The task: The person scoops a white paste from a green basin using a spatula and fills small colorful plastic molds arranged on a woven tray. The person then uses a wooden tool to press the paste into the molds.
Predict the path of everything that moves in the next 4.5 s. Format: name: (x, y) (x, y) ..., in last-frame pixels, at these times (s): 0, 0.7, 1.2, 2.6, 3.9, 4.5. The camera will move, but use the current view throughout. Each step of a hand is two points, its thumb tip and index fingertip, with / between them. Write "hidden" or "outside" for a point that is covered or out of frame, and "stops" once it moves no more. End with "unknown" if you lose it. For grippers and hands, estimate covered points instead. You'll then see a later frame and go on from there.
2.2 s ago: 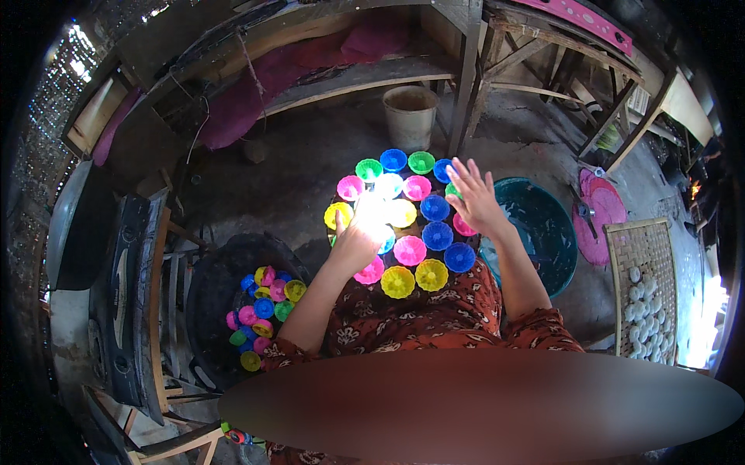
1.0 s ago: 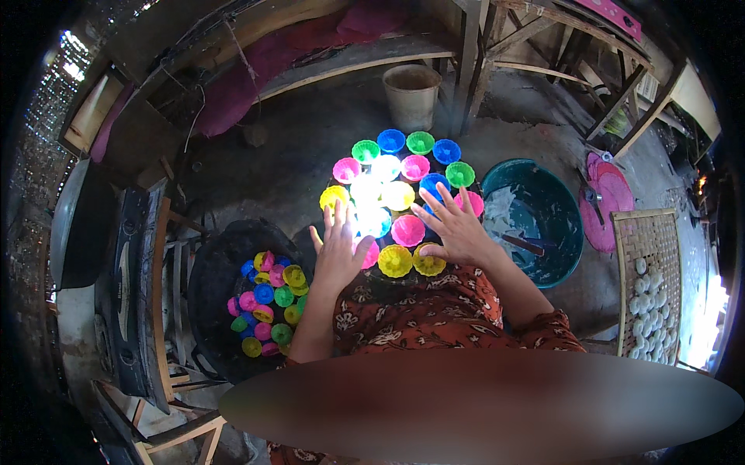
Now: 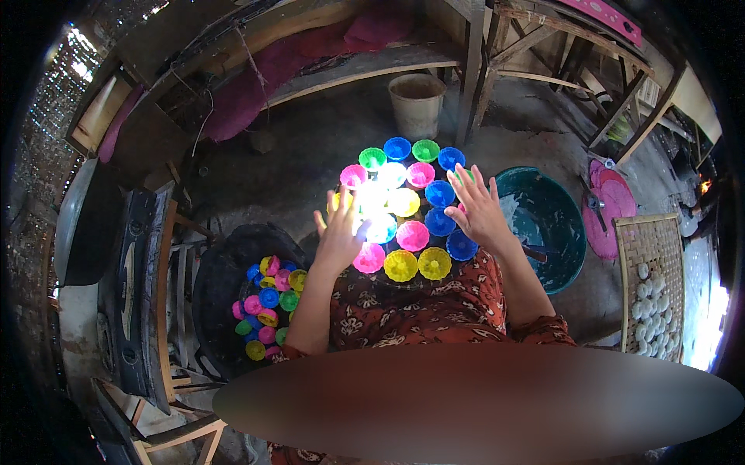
wooden press handle with metal cylinder: hidden hidden hidden (508, 353) (426, 230) (429, 208)
wooden press handle with white plunger: hidden hidden hidden (513, 360) (458, 200) (444, 186)
left hand: (372, 224)/(358, 200) (380, 190)/(377, 168) (443, 191)/(433, 165) (405, 163)/(415, 145) (313, 110)/(394, 83) (320, 141)/(346, 116)
right hand: (443, 213)/(450, 175) (527, 253)/(538, 230) (534, 289)/(547, 271) (510, 362)/(515, 370) (516, 248)/(472, 245) (478, 184)/(473, 219)

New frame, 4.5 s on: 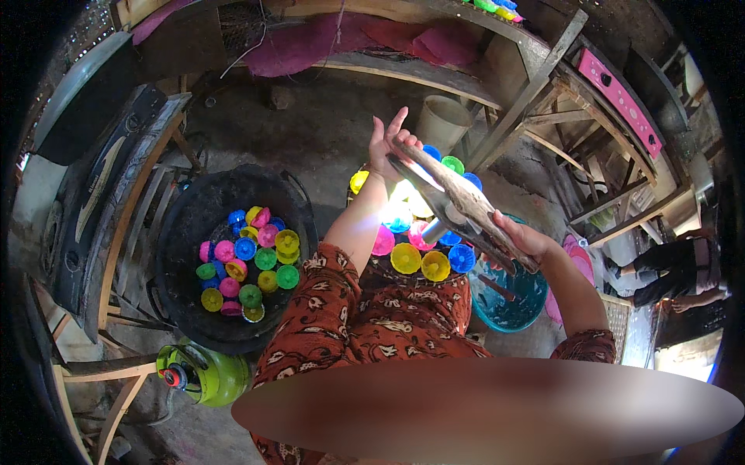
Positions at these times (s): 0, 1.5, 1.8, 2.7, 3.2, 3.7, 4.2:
wooden press handle with metal cylinder: (447, 216) (432, 220) (448, 186) (444, 192) (421, 165) (257, 161) (340, 145)
wooden press handle with white plunger: (468, 202) (444, 213) (463, 181) (598, 254) (486, 205) (344, 172) (414, 195)
wooden-handled spatula: (494, 286) (494, 286) (494, 286) (494, 286) (502, 292) (488, 305) (481, 303)
left hand: (370, 118)/(405, 107) (355, 122)/(388, 120) (383, 116)/(420, 118) (455, 214)/(460, 191) (421, 180)/(434, 163) (233, 173)/(261, 149) (324, 175)/(363, 145)
right hand: (499, 211)/(478, 239) (471, 231)/(468, 249) (485, 214)/(471, 222) (621, 230)/(634, 218) (479, 269)/(486, 264) (489, 317)/(488, 314) (482, 307)/(484, 315)

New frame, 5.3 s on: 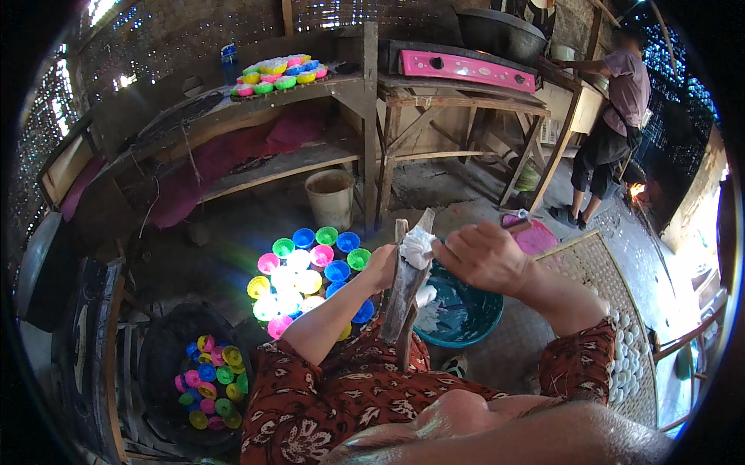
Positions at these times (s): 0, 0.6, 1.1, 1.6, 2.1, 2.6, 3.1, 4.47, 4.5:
wooden press handle with metal cylinder: (410, 265) (402, 252) (407, 253) (399, 226) (414, 227) (412, 231) (319, 229) (310, 287) (312, 288)
wooden press handle with white plunger: (410, 305) (388, 273) (390, 268) (419, 260) (407, 257) (426, 280) (371, 268) (297, 258) (298, 259)
wooden-handled spatula: (471, 238) (463, 238) (465, 231) (463, 202) (454, 229) (455, 232) (454, 261) hidden hidden
left hand: (418, 269)/(417, 257) (398, 244)/(402, 238) (413, 262)/(408, 242) (407, 231)/(400, 215) (414, 233)/(407, 218) (420, 247)/(408, 236) (351, 227)/(347, 216) (329, 310)/(323, 269) (330, 312)/(326, 271)
right hand: (457, 257)/(444, 244) (495, 233)/(508, 231) (448, 250)/(443, 235) (484, 231)/(486, 223) (473, 245)/(478, 234) (469, 248)/(476, 237) (465, 277)/(470, 274) (339, 326)/(298, 267) (339, 327)/(300, 268)

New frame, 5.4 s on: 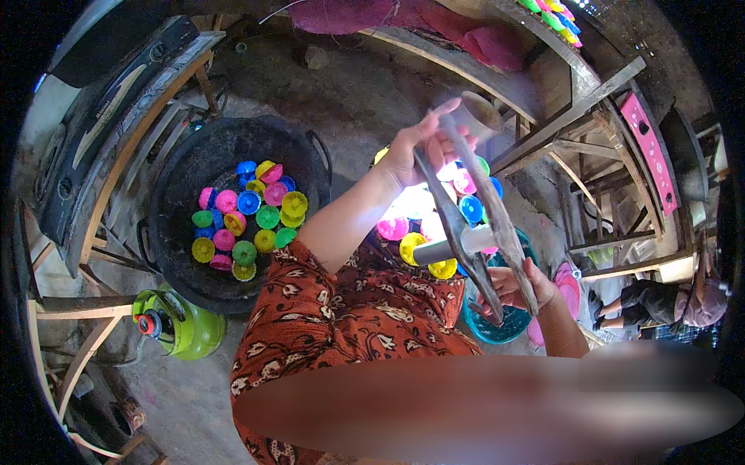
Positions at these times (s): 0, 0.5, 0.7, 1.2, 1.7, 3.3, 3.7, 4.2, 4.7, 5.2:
wooden press handle with metal cylinder: (456, 236) (440, 233) (444, 227) (438, 226) (426, 227) (429, 201) (438, 192) (454, 178) (456, 169) (512, 262)
wooden press handle with white plunger: (497, 219) (468, 217) (471, 212) (464, 218) (451, 219) (443, 185) (453, 180) (471, 170) (476, 153) (579, 281)
left hand: (431, 117)/(457, 100) (376, 105)/(423, 109) (381, 99)/(425, 105) (374, 101)/(418, 109) (362, 98)/(412, 108) (355, 91)/(387, 96) (364, 92)/(395, 98) (420, 150)/(434, 176) (468, 183)/(463, 162) (484, 256)/(488, 246)
right hand: (533, 257)/(479, 276) (504, 254)/(472, 274) (505, 249)/(476, 268) (494, 258)/(473, 264) (486, 265)/(463, 264) (474, 198)/(473, 227) (483, 199)/(485, 225) (501, 198)/(484, 222) (502, 202)/(487, 209) (551, 277)/(590, 247)

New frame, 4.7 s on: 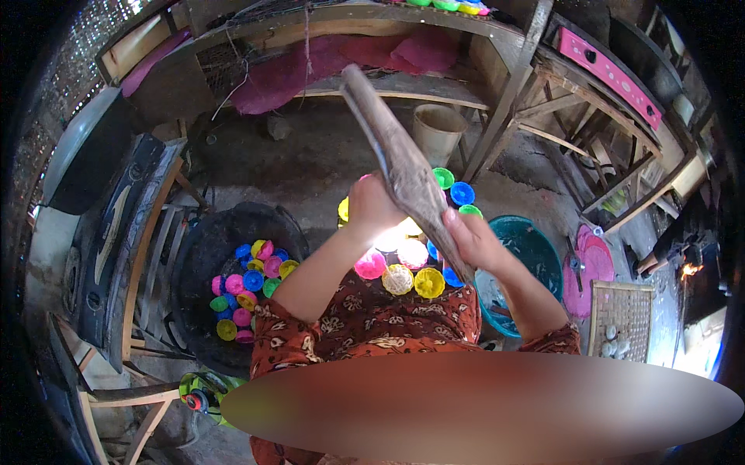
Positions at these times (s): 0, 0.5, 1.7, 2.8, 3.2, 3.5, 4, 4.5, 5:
wooden press handle with metal cylinder: (399, 195) (484, 261) (230, 192) (341, 212) (503, 250) (496, 240) (464, 212) (485, 235) (460, 193)
wooden press handle with white plunger: (409, 174) (543, 259) (304, 177) (441, 255) (476, 292) (472, 287) (465, 259) (476, 279) (485, 249)
wooden-handled spatula: (501, 312) hidden (495, 318) (514, 287) (565, 274) (587, 246) (604, 232) (573, 241) (578, 200)
left hand: (418, 203)/(409, 184) (450, 266)/(454, 256) (202, 192)/(231, 171) (369, 229)/(374, 192) (498, 265)/(499, 240) (494, 257)/(496, 231) (471, 218)/(474, 198) (490, 243)/(490, 222) (472, 194)/(479, 179)
right hand: (448, 210)/(443, 220) (512, 266)/(537, 221) (497, 321)/(502, 323) (524, 301)/(520, 300) (582, 289)/(574, 275) (574, 248)/(576, 228) (615, 247)/(625, 235) (544, 248)/(550, 240) (584, 232)/(585, 223)

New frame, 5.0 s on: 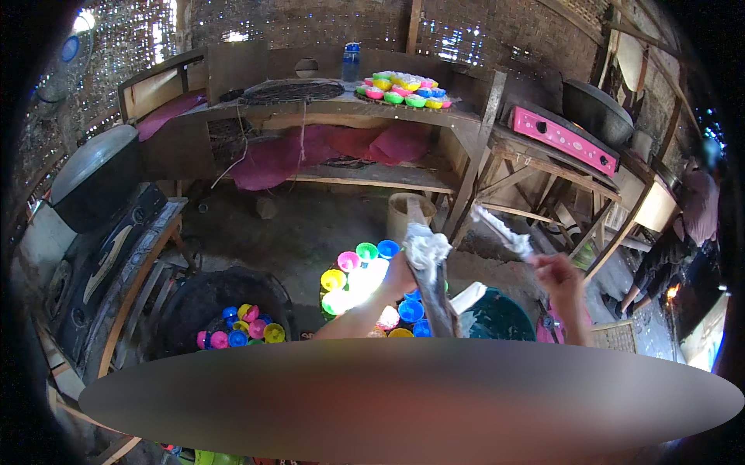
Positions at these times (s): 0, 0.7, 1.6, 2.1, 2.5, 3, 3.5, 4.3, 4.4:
wooden press handle with metal cylinder: (427, 262) (442, 273) (348, 204) (333, 266) (334, 262) (319, 279) (283, 369) (309, 365) (310, 358)
wooden press handle with white plunger: (452, 306) (461, 312) (415, 258) (439, 268) (372, 222) (321, 256) (283, 349) (296, 335) (296, 328)
wooden-handled spatula: (518, 244) (477, 278) (501, 310) hidden hidden hidden hidden hidden hidden
left hand: (437, 261)/(443, 248) (444, 270)/(447, 265) (375, 213)/(373, 195) (356, 281)/(363, 246) (337, 282)/(338, 261) (332, 294)/(327, 266) (301, 360)/(307, 354) (314, 363)/(303, 345) (314, 357)/(302, 338)
right hand: (532, 272)/(533, 265) (496, 295)/(501, 286) (502, 308)/(509, 300) (470, 273)/(420, 269) (380, 289)/(384, 222) (354, 301)/(342, 247) (381, 288)/(371, 282) (378, 293)/(379, 285) (382, 294)/(380, 288)

